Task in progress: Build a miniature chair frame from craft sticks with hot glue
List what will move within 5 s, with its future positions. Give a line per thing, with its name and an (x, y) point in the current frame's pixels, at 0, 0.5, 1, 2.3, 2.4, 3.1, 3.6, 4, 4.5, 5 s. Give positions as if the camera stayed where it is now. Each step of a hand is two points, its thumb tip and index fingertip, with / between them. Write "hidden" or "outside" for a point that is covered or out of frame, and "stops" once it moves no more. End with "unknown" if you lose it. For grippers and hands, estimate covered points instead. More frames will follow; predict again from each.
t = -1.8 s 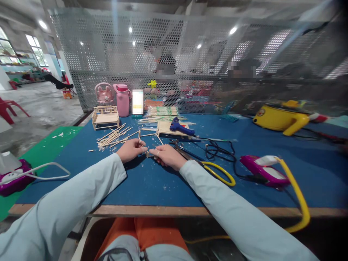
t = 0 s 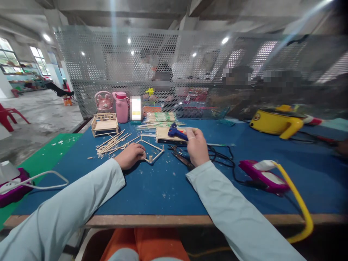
left hand: (145, 157)/(144, 161) (140, 138)/(139, 140) (136, 136)/(136, 136) (137, 150)/(132, 140) (138, 154)/(133, 140) (138, 158)/(135, 139) (135, 148)/(132, 138) (137, 169)/(131, 164) (136, 168)/(132, 167) (130, 163)/(128, 161)
right hand: (188, 128)/(186, 131) (160, 144)/(160, 141) (158, 146)/(158, 147) (168, 148)/(175, 157) (167, 152)/(172, 160) (164, 158)/(172, 163) (163, 158)/(172, 164) stops

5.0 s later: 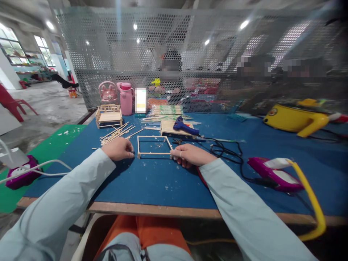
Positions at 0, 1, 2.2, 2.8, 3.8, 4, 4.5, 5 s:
left hand: (134, 155)/(132, 154) (135, 129)/(137, 129) (133, 138)/(131, 146) (141, 152)/(137, 154) (126, 126)/(128, 120) (128, 127)/(131, 125) (129, 125)/(127, 133) (133, 147)/(136, 147)
right hand: (167, 152)/(175, 160) (197, 146)/(196, 144) (173, 136)/(176, 142) (168, 153)/(168, 148) (169, 141)/(171, 137) (171, 140)/(172, 136) (172, 140)/(172, 136) (168, 151)/(165, 150)

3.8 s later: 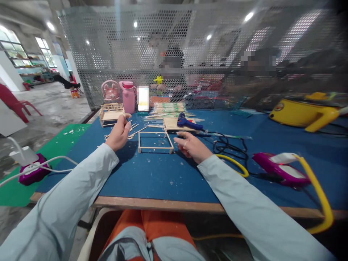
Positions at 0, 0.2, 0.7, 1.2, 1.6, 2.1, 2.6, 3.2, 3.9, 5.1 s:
rectangular wooden stick frame: (156, 141) (156, 141) (156, 141) (155, 140) (160, 134) (168, 137) (164, 139) (166, 139) (168, 144) (176, 116)
left hand: (130, 124)/(132, 118) (132, 125)/(134, 123) (133, 123)/(131, 131) (138, 145)/(141, 144) (137, 138)/(147, 130) (154, 142)/(156, 151) (161, 146)/(162, 132) (160, 145)/(162, 136) (154, 140)/(161, 140) (168, 155)/(172, 147)
right hand: (173, 138)/(175, 134) (175, 137)/(176, 133) (176, 137)/(176, 133) (172, 148)/(169, 147) (178, 139)/(176, 139) (179, 132)/(183, 124) (171, 134)/(167, 129) (164, 146)/(168, 138) (193, 131)/(195, 117) (199, 121)/(195, 126)

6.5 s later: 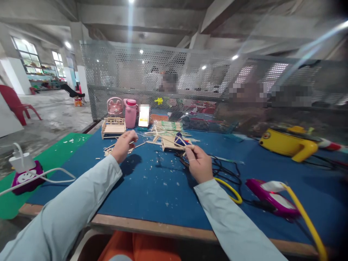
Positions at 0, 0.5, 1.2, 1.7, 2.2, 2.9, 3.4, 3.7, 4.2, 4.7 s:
rectangular wooden stick frame: (169, 139) (161, 147) (158, 157) (158, 157) (158, 157) (158, 157) (158, 157) (157, 155) (164, 164) (172, 164)
left hand: (135, 132)/(137, 138) (123, 132)/(123, 137) (137, 132)/(157, 145) (147, 131)/(147, 139) (147, 137)/(149, 140) (141, 146)/(140, 146) (146, 158)/(144, 150) (146, 151)/(143, 147) (148, 153)/(145, 157) (154, 155)/(151, 160)
right hand: (187, 149)/(184, 149) (176, 155)/(174, 157) (173, 148)/(172, 139) (182, 130)/(175, 126) (165, 145)/(166, 134) (178, 149)/(177, 150) (170, 163)/(164, 158) (166, 158)/(166, 157) (164, 157)/(164, 157) (159, 151)/(156, 151)

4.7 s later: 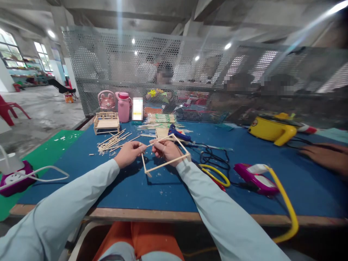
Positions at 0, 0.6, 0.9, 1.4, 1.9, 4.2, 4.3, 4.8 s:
rectangular wooden stick frame: (165, 154) (162, 148) (146, 131) (151, 135) (130, 131) (147, 147) stops
left hand: (148, 147)/(145, 153) (147, 142)/(143, 148) (137, 134)/(136, 140) (142, 138)/(140, 144) (128, 132)/(129, 137) (133, 129)/(134, 129) (143, 127)/(156, 135) (160, 155)/(159, 158)
right hand: (153, 142)/(150, 144) (150, 152)/(153, 156) (165, 164)/(170, 166) (158, 148)/(149, 141) (238, 120)/(232, 128) (182, 161)/(182, 182) (167, 141)/(158, 169) (166, 138)/(150, 155)

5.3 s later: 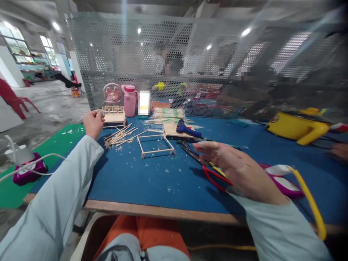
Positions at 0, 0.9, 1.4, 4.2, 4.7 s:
right hand: (211, 147)/(197, 147) (145, 149)/(149, 151) (195, 111)/(193, 115) (167, 147)/(172, 153) (167, 144)/(169, 150)

